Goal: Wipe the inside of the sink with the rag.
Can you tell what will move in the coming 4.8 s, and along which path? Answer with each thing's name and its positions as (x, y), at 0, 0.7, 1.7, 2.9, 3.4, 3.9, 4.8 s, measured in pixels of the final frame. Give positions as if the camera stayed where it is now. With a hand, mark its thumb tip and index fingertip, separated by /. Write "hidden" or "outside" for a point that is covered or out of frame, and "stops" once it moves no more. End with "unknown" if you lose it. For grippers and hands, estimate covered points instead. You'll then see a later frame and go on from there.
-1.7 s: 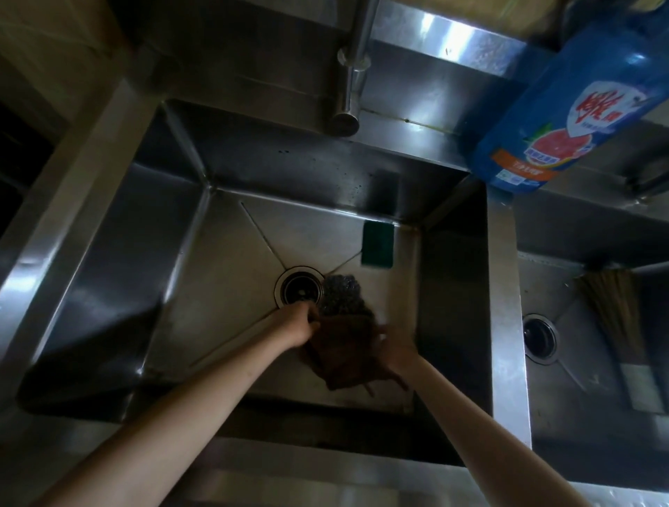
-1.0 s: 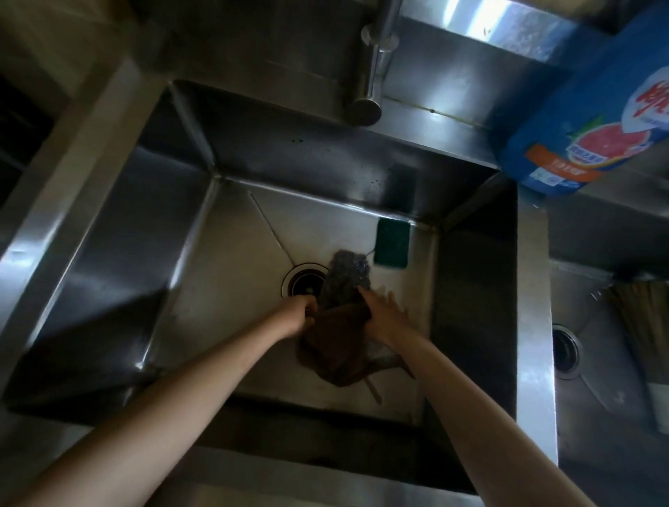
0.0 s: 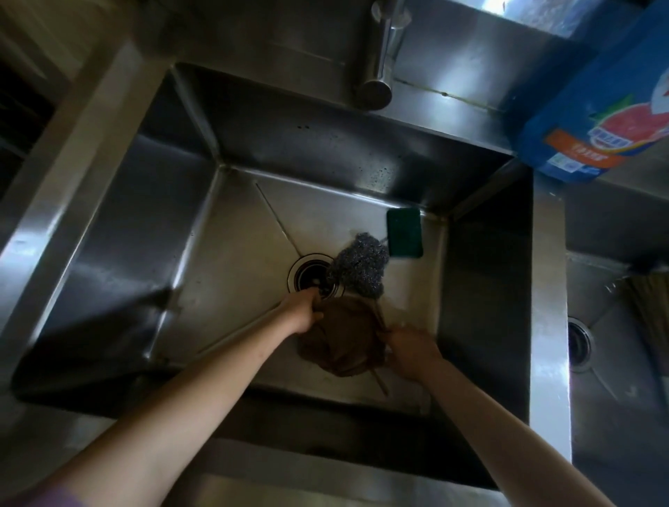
brown rag: (345, 335) (344, 347) (359, 346) (382, 317) (392, 307) stops
steel wool ball: (361, 266) (363, 272) (353, 246) (362, 244) (352, 252) (351, 253) (323, 315)
left hand: (321, 312)/(316, 306) (321, 344)/(335, 288) (329, 350)/(358, 306) (329, 260)/(355, 231) (333, 262)/(345, 239) (332, 259)/(338, 238) (315, 307)/(322, 282)
right hand: (384, 353)/(377, 333) (368, 320)/(366, 289) (391, 352)/(380, 326) (365, 315)/(402, 287) (379, 314)/(406, 274) (408, 299)/(430, 265) (404, 307)/(416, 273)

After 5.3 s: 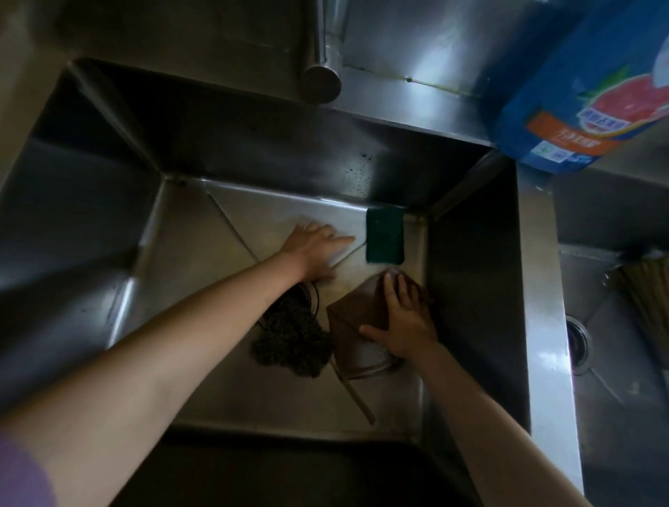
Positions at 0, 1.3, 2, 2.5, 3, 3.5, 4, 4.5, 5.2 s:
brown rag: (371, 322) (372, 318) (376, 300) (370, 264) (354, 259) (329, 249) (332, 245) (338, 248) (338, 250)
green scouring pad: (385, 235) (315, 246) (275, 254) (242, 251) (222, 263) (217, 260) (280, 266) (350, 309) (350, 339)
left hand: (339, 273)/(354, 232) (320, 273)/(324, 216) (282, 283)/(283, 224) (252, 282)/(246, 216) (234, 292)/(227, 227) (235, 288)/(215, 236) (291, 298)/(284, 230) (327, 310)/(323, 233) (324, 276)/(341, 234)
right hand: (361, 324)/(390, 269) (357, 328)/(392, 275) (363, 301)/(395, 261) (357, 275)/(379, 223) (356, 282)/(374, 237) (335, 269)/(340, 220) (321, 269)/(319, 271) (374, 326)/(370, 311) (361, 295)/(367, 258)

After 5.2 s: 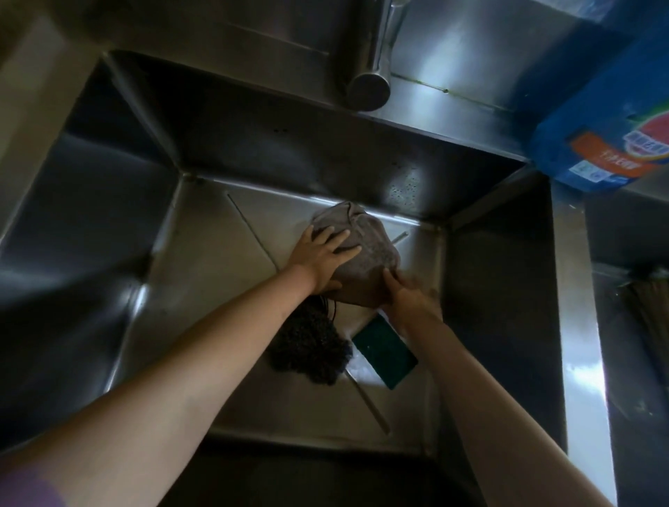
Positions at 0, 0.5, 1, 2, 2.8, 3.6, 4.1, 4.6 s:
brown rag: (355, 256) (315, 238) (250, 237) (235, 244) (209, 298) (211, 306) (214, 332) (222, 341)
left hand: (342, 282)/(360, 240) (300, 264)/(315, 221) (250, 270)/(241, 222) (222, 264)/(219, 220) (188, 338)/(191, 287) (168, 342)/(195, 275) (173, 361)/(200, 302) (183, 380)/(213, 314)
right hand: (378, 303)/(385, 266) (348, 277)/(344, 244) (301, 264)/(291, 237) (258, 286)/(261, 249) (255, 337)/(239, 295) (238, 328)/(237, 274) (246, 342)/(244, 289) (253, 359)/(257, 293)

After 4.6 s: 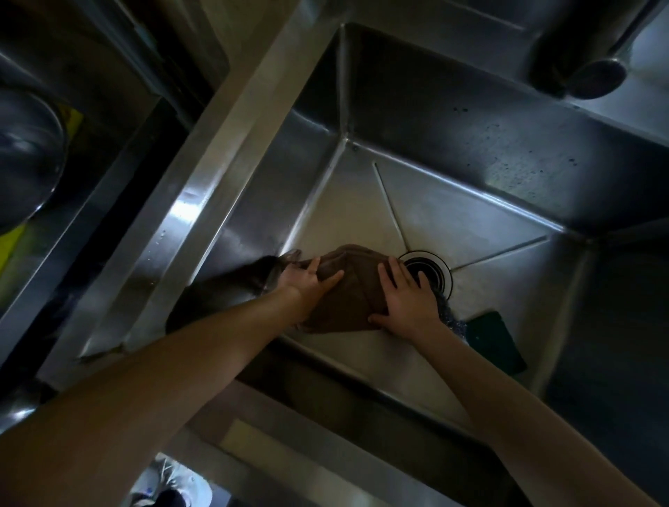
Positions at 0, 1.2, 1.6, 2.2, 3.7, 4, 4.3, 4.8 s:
brown rag: (345, 291) (343, 293) (353, 270) (355, 272) (362, 263) stops
left hand: (311, 312)/(343, 266) (329, 275)/(329, 256) (337, 249)/(343, 225) (366, 243)/(372, 238) (342, 260)/(334, 238) (344, 262)/(345, 217) (342, 262)/(349, 224) (343, 258)/(355, 230)
right hand: (367, 313)/(382, 258) (384, 284)/(384, 280) (403, 259)/(399, 245) (379, 269)/(383, 250) (385, 270)/(393, 262) (385, 275)/(396, 246) (378, 277)/(388, 250) (389, 278)/(391, 245)

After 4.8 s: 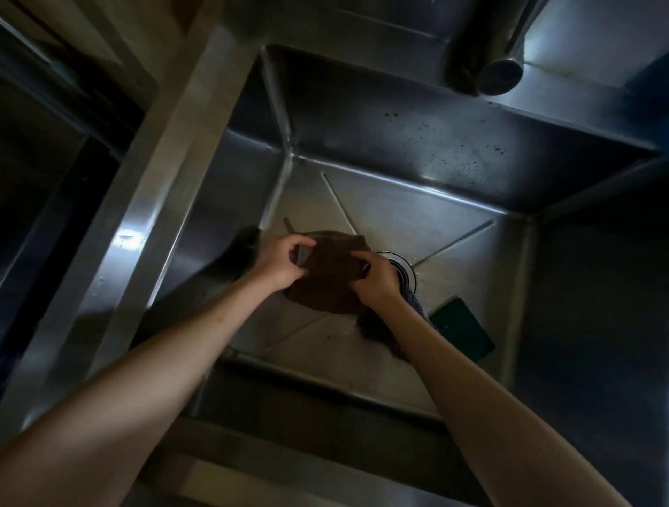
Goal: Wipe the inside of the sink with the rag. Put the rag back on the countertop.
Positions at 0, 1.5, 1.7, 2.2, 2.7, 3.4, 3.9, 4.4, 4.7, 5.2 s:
brown rag: (327, 272) (330, 259) (289, 255) (49, 265) outside outside outside outside outside outside
left hand: (306, 272)/(314, 242) (284, 303)/(285, 239) (220, 329)/(202, 253) outside unknown
right hand: (354, 284)/(351, 251) (381, 294)/(373, 233) (332, 304)/(312, 229) outside unknown

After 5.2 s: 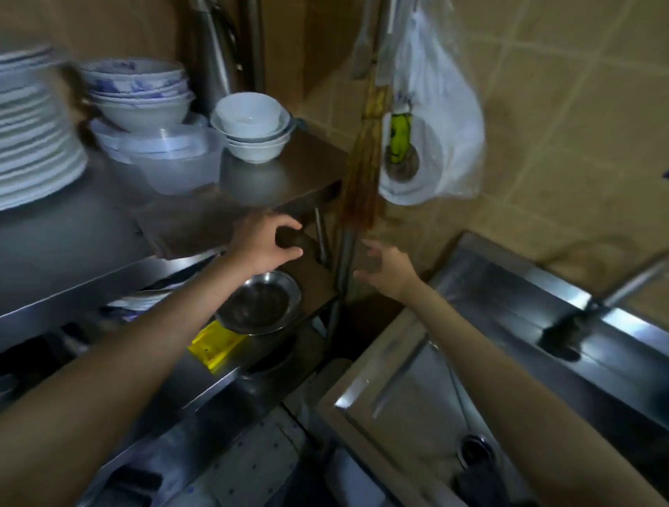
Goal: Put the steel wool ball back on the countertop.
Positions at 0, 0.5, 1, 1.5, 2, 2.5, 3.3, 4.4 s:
steel wool ball: (481, 486) (481, 486) (481, 486) (481, 486) (488, 495) (486, 495) (500, 425) (390, 301)
left hand: (303, 254)/(300, 230) (425, 355)/(430, 335) (490, 432)/(492, 412) (491, 457)/(493, 442) (472, 490)/(478, 459) (474, 487)/(473, 466) (493, 436)/(493, 406) (382, 315)/(371, 283)
right hand: (354, 271)/(364, 240) (475, 395)/(491, 367) (535, 471)/(549, 443) (528, 505)/(540, 485) outside outside (516, 451)/(523, 437) (408, 312)/(411, 297)

